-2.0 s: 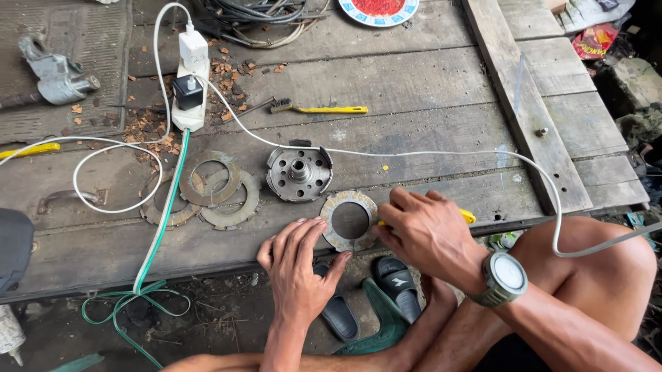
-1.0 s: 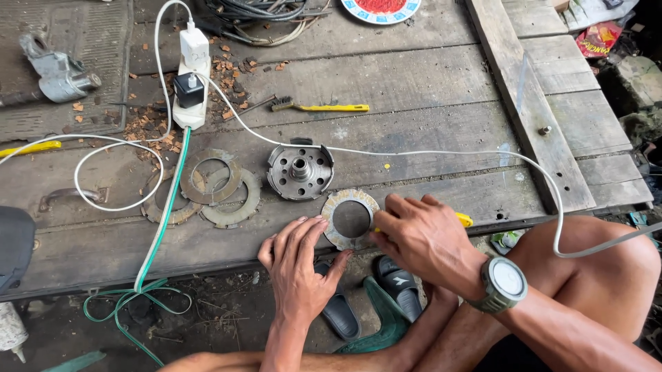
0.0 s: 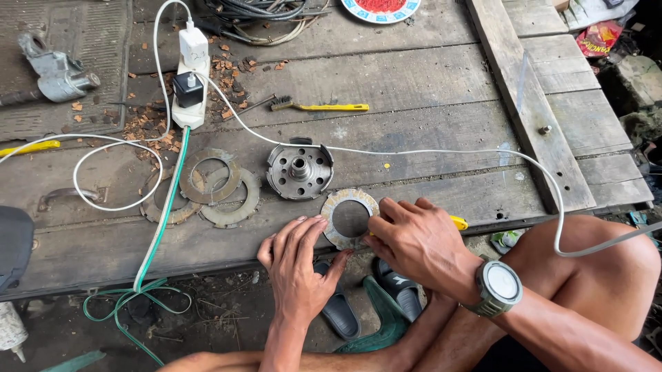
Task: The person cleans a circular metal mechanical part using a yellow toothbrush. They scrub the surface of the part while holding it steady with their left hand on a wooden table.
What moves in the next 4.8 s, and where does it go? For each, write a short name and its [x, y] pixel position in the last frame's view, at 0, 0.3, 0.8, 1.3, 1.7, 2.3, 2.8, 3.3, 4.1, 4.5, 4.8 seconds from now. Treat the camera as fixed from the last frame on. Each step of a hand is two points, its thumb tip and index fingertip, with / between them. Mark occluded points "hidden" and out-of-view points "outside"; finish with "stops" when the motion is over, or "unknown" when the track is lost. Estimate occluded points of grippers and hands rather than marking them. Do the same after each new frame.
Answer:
yellow utility knife: [418, 229] [416, 230] [420, 224] [418, 228] [422, 222] [424, 222] [428, 220] [418, 227] [430, 215] stops
right hand: [366, 236]/[385, 234] [365, 239]/[385, 236] [369, 232]/[386, 226] [365, 236]/[384, 234] [370, 228]/[388, 225] [373, 225]/[390, 222] [376, 228]/[394, 223] [365, 238]/[386, 232] [379, 223]/[399, 217] [378, 226]/[396, 220] [377, 223]/[400, 217]

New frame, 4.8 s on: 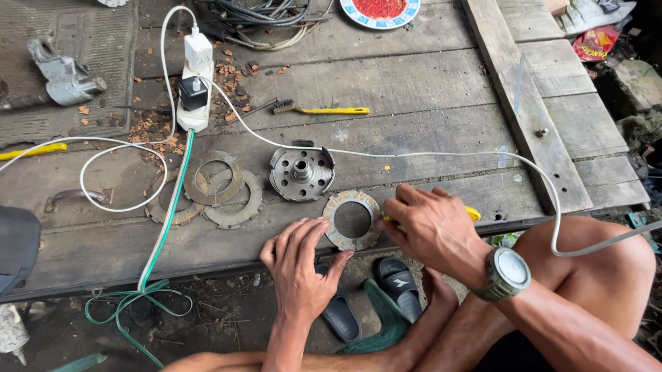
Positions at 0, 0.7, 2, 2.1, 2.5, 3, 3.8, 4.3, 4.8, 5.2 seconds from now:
yellow utility knife: [430, 216] [424, 225] [425, 220] [427, 218] [421, 226] [422, 217] [415, 227] [421, 217] [424, 235] [418, 236]
right hand: [378, 224]/[400, 218] [371, 235]/[388, 228] [376, 231]/[393, 223] [377, 228]/[394, 221] [371, 238]/[387, 230] [372, 224]/[388, 218] [367, 239]/[386, 234] [372, 231]/[389, 221] [386, 238]/[387, 230] [379, 248]/[390, 241]

